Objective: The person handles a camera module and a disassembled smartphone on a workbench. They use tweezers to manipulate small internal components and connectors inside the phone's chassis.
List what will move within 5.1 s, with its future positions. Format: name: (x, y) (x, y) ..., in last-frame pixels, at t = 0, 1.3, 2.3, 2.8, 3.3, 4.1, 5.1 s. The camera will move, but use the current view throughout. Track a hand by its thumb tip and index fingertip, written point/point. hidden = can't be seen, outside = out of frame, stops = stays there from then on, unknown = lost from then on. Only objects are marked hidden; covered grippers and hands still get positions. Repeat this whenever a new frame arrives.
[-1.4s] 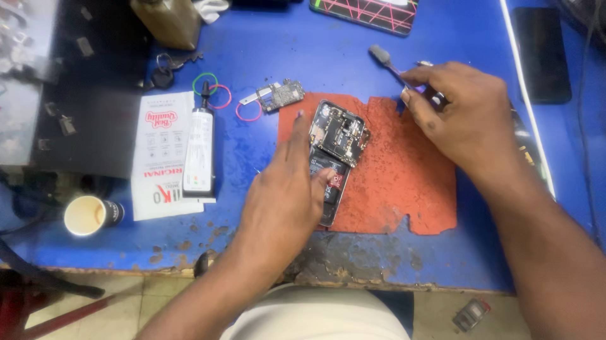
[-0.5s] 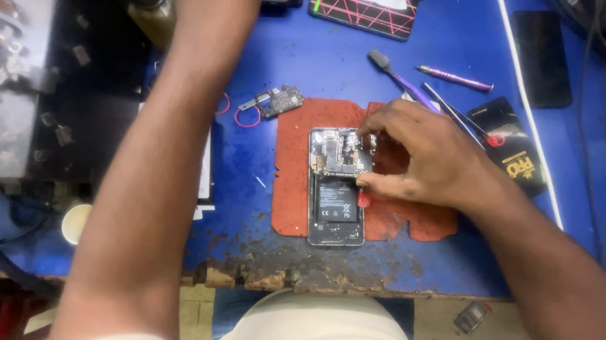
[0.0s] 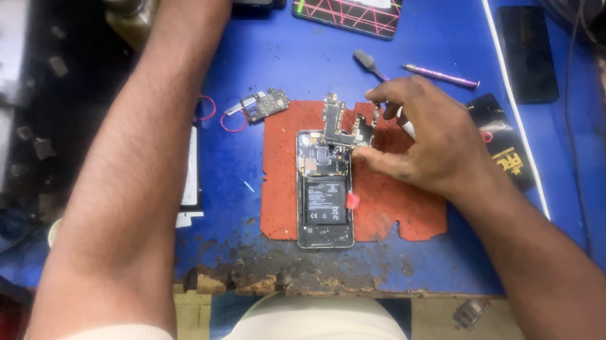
black phone motherboard: (348, 127) (336, 167) (342, 153) (349, 148) (355, 147) (353, 144) (349, 147)
right hand: (357, 151)/(375, 94) (356, 167)/(354, 120) (352, 161)/(360, 139) (369, 136)/(375, 95) (365, 156)/(362, 119) (361, 154)/(357, 117) (364, 152)/(357, 120)

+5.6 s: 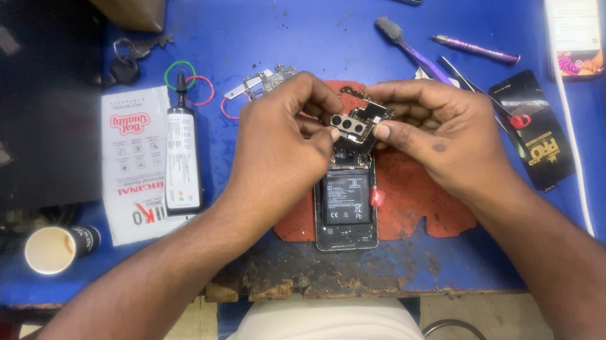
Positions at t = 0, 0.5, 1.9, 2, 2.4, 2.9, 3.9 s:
triple-lens camera module: (347, 125) (346, 124) (350, 123) (350, 123) (351, 126) (353, 128) (360, 128)
left hand: (330, 131)/(334, 113) (329, 127)/(333, 115) (331, 121)/(337, 113) (331, 121)/(336, 114) (331, 125)/(336, 118) (333, 125)/(335, 121) (342, 130)/(340, 120)

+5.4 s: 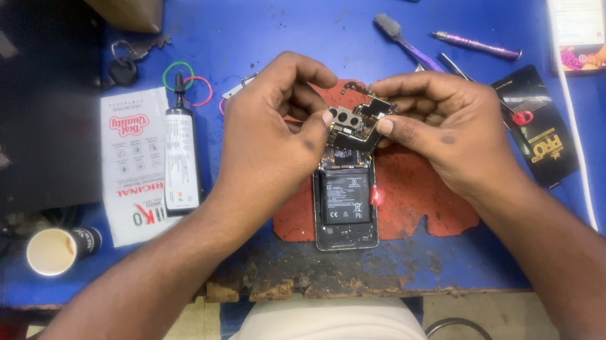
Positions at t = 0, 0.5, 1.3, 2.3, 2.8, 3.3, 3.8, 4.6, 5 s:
triple-lens camera module: (344, 117) (346, 118) (371, 110) (373, 116) (368, 120) (368, 120) (373, 126) (370, 126) (369, 128)
left hand: (325, 113)/(329, 85) (327, 113)/(336, 105) (348, 141)/(357, 101) (349, 135)/(353, 99) (345, 130)/(350, 96) (347, 130)/(351, 97) (352, 134)/(353, 102) stops
right hand: (382, 121)/(378, 89) (383, 124)/(378, 90) (383, 119)/(375, 79) (376, 136)/(371, 89) (373, 137)/(367, 92) (380, 126)/(371, 90) (379, 122)/(378, 87) (381, 125)/(376, 103) (378, 126)/(373, 104)

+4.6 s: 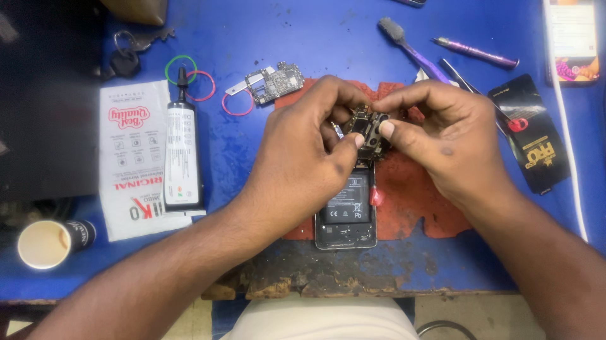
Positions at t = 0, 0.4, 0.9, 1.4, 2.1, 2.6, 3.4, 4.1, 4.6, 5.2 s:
black phone motherboard: (367, 134) (367, 135) (368, 135) (370, 137) (371, 135) (373, 132) (378, 127) (372, 127) stops
right hand: (385, 129)/(381, 107) (382, 130)/(378, 108) (383, 130)/(386, 94) (385, 128)/(393, 92) (387, 128)/(390, 89) (391, 126)/(391, 89) (392, 127)/(404, 93) (381, 134)/(381, 111) (383, 131)/(380, 118) (384, 128)/(381, 119)

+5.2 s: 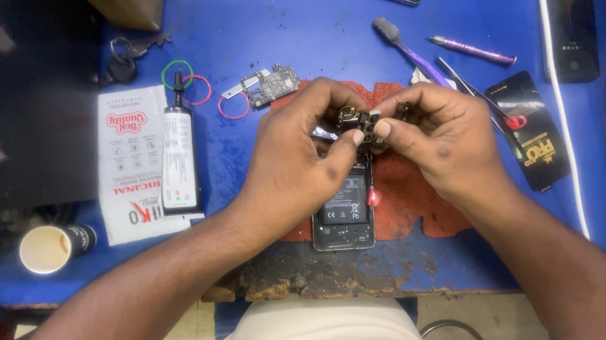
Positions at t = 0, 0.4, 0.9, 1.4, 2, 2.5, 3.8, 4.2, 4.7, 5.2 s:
black phone motherboard: (368, 127) (370, 119) (384, 123) (381, 122) (381, 131) (379, 130) (378, 130) (378, 129) (375, 132) (371, 132)
triple-lens camera module: (370, 127) (370, 123) (383, 126) (384, 123) (390, 132) (384, 128) (382, 125) (383, 125) (376, 129) (373, 129)
left hand: (357, 133)/(359, 111) (354, 126)/(356, 104) (360, 130)/(362, 112) (360, 128)/(369, 100) (362, 131)/(368, 106) (364, 134)/(371, 105) (358, 130)/(365, 104) stops
right hand: (381, 125)/(378, 116) (384, 132)/(384, 95) (390, 139)/(397, 116) (393, 125)/(399, 118) (399, 128)/(406, 124) (392, 125)/(398, 118) (386, 133)/(394, 99) (387, 133)/(392, 104) (378, 150)/(385, 102) (374, 148)/(379, 107)

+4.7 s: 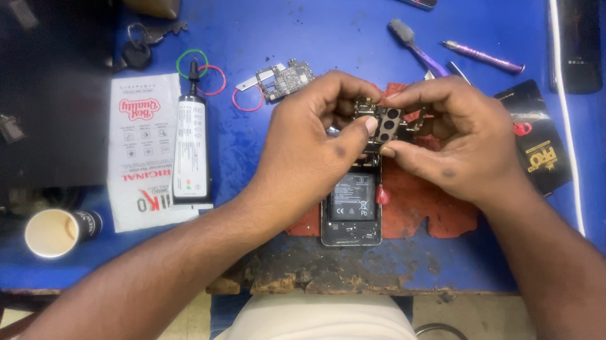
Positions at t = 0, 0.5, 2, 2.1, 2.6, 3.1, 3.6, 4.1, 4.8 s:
black phone motherboard: (386, 127) (383, 127) (379, 119) (379, 119) (377, 117) (376, 119) (376, 119) (374, 120) (387, 122)
left hand: (372, 122)/(378, 102) (367, 124)/(376, 101) (368, 116)/(378, 91) (368, 116)/(378, 92) (367, 116)/(376, 89) (368, 120)/(375, 92) (369, 119)/(376, 91) (366, 122)/(378, 88) (368, 119)/(373, 84)
right hand: (388, 145)/(398, 98) (385, 143)/(392, 103) (377, 131)/(391, 86) (374, 132)/(390, 87) (372, 130)/(388, 87) (372, 133)/(390, 96) (371, 131)/(389, 96) (371, 132)/(390, 98) (398, 127)/(396, 75)

